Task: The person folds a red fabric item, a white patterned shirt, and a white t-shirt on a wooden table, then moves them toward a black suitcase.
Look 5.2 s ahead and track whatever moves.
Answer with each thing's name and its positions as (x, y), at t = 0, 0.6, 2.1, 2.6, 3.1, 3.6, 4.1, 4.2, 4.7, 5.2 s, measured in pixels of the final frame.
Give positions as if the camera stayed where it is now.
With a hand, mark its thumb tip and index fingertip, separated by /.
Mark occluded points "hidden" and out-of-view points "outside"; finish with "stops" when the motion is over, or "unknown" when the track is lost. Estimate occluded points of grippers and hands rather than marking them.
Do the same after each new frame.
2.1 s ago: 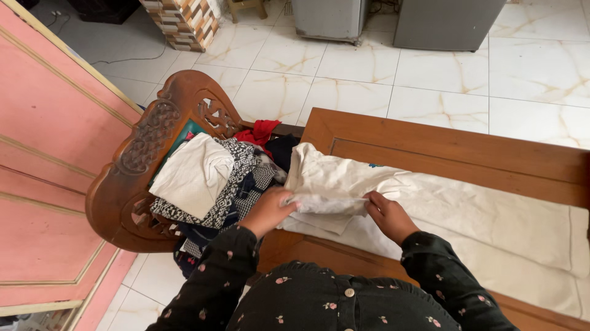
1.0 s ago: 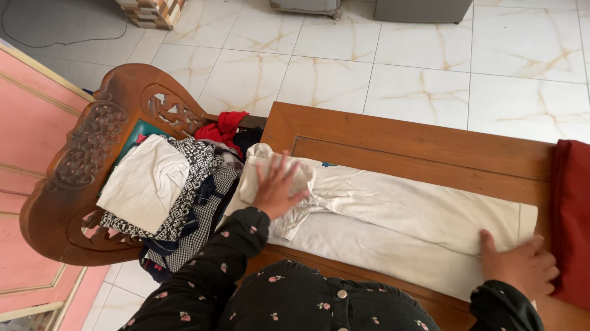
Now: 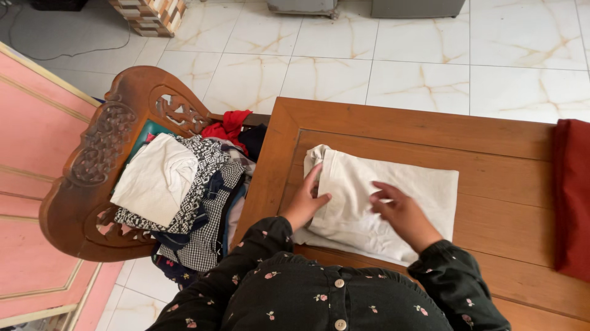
cream t-shirt with Bali leaf print: (378, 204) (362, 205) (365, 187) (367, 199) outside outside outside outside outside outside
left hand: (330, 191)/(320, 165) (305, 204)/(300, 179) (323, 184)/(334, 188) (334, 218)/(337, 214) (502, 74)/(505, 79) outside/(570, 189) outside/(564, 164) outside/(556, 146) outside outside/(561, 122)
right hand: (370, 203)/(371, 183) (393, 206)/(413, 185) (353, 248)/(356, 237) (393, 241)/(390, 236) outside outside outside outside outside outside

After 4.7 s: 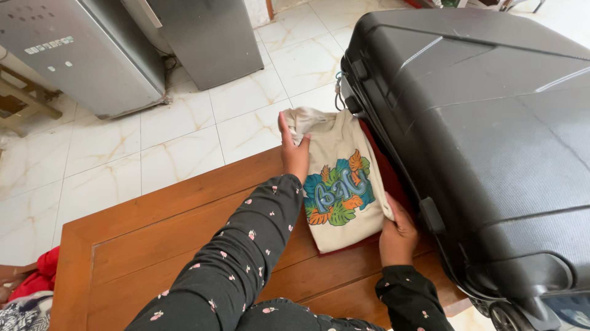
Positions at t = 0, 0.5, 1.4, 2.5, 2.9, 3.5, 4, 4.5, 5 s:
cream t-shirt with Bali leaf print: (339, 182) (346, 184) hidden (304, 191) stops
white patterned shirt with navy trim: outside outside outside (109, 290) (176, 253) (166, 255) (177, 278) (177, 263) (156, 268)
left hand: (309, 139)/(278, 116) (300, 159)/(275, 139) outside outside (152, 319)/(152, 286) (41, 282)/(52, 270) (136, 261)/(141, 247) (200, 292)/(201, 286) (173, 269)/(175, 265)
right hand: (385, 217)/(386, 199) (370, 233)/(386, 213) outside/(87, 314) (177, 240)/(178, 234) (216, 271)/(212, 244) (236, 247)/(232, 228) (209, 230)/(209, 212) (202, 300)/(207, 287) (184, 274)/(185, 274)

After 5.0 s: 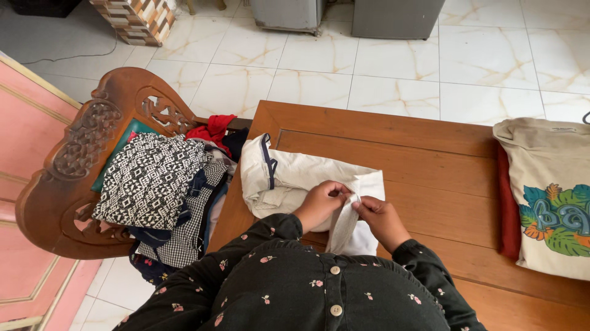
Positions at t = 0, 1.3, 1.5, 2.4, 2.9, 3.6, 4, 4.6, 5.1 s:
white patterned shirt with navy trim: (313, 184) (307, 190) (306, 190) (326, 190) (318, 152) (335, 163) (335, 169) (319, 173) (309, 122)
left hand: (348, 195)/(347, 192) (336, 201)/(340, 203) (337, 195)/(342, 194) (342, 129)/(345, 131) (273, 54)/(280, 54) (322, 111)/(335, 116) (331, 172)/(323, 128) (334, 114)/(348, 121) (264, 56)/(289, 56)
right hand: (356, 205)/(350, 204) (347, 209)/(348, 198) (352, 198)/(358, 192) (353, 128)/(350, 126) (365, 170)/(366, 163) (354, 149)/(361, 134) (357, 135)/(348, 137) (339, 163)/(342, 140) (427, 143)/(428, 143)

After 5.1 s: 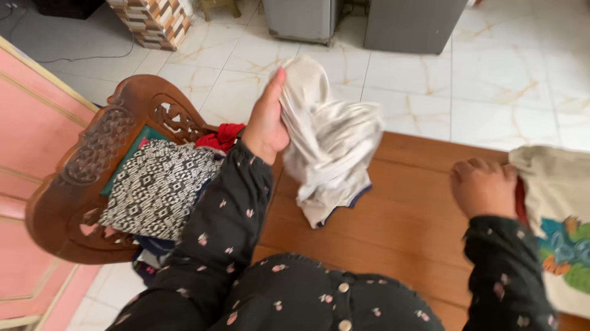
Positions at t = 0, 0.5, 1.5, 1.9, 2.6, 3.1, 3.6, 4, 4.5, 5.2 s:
white patterned shirt with navy trim: (327, 143) (350, 143) (345, 189) (352, 190) (335, 184) (340, 179) (405, 176) (410, 147) (400, 186) (412, 186)
left hand: (286, 75)/(312, 75) (298, 88)/(334, 84) (350, 196)/(353, 180) (352, 164)/(351, 152) (319, 150)/(314, 147) (257, 129)/(260, 110) (263, 126)/(262, 118) (284, 187)/(288, 180) (300, 189)/(309, 179) (311, 161)/(329, 163)
right hand: (449, 170)/(449, 170) (375, 178)/(361, 153) (370, 189)/(371, 186) (396, 180)/(396, 170) (367, 197)/(366, 171) (408, 181)/(407, 171) (528, 143)/(528, 133) (477, 65)/(502, 27) (373, 236)/(376, 227) (387, 183)/(377, 188)

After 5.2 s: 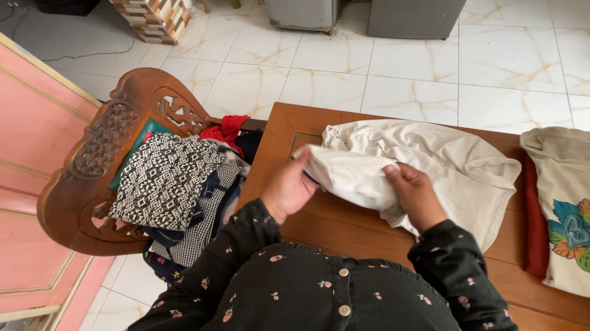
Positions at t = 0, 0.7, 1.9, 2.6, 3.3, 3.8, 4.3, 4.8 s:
white patterned shirt with navy trim: (410, 175) (401, 179) (390, 190) (395, 189) (377, 192) (386, 199) (376, 194) (381, 156)
left hand: (308, 154)/(326, 155) (333, 211)/(339, 189) (308, 212)/(304, 211) (321, 148)/(328, 151) (341, 153)/(335, 147) (349, 173)/(354, 160) (307, 123)/(316, 115) (332, 135)/(333, 117)
right hand: (385, 173)/(375, 178) (392, 173)/(382, 169) (366, 232)/(373, 235) (339, 167)/(344, 159) (402, 145)/(385, 141) (380, 151)/(368, 155) (397, 177)/(407, 168) (429, 164)/(443, 145)

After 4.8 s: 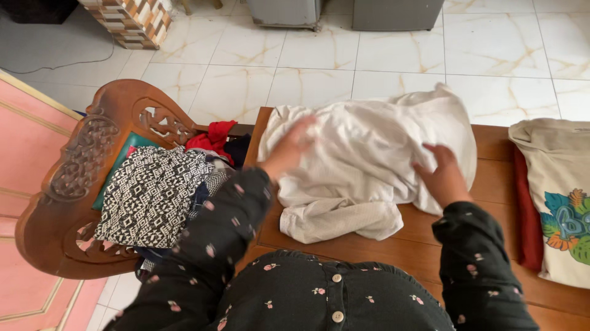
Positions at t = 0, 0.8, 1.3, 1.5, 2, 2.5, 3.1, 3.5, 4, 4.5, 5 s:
white patterned shirt with navy trim: (367, 161) (352, 168) (362, 171) (358, 176) (360, 192) (367, 185) (357, 177) (360, 170) (355, 171) (368, 167) (382, 195)
left hand: (316, 143)/(315, 124) (272, 199)/(261, 208) (255, 199)/(265, 197) (233, 197)/(241, 194) (273, 206)/(269, 218) (208, 205)/(224, 206) (211, 170)/(230, 164) (204, 175)/(220, 172) (233, 192)/(240, 198) (207, 182)/(224, 177) (219, 187)/(214, 197)
right hand: (416, 165)/(429, 144) (450, 203)/(455, 206) (524, 194)/(515, 195) (522, 207)/(515, 208) (470, 225)/(481, 235) (520, 227)/(514, 233) (466, 219)/(466, 202) (499, 190)/(508, 157) (404, 198)/(418, 195) (517, 183)/(504, 180) (538, 227)/(526, 216)

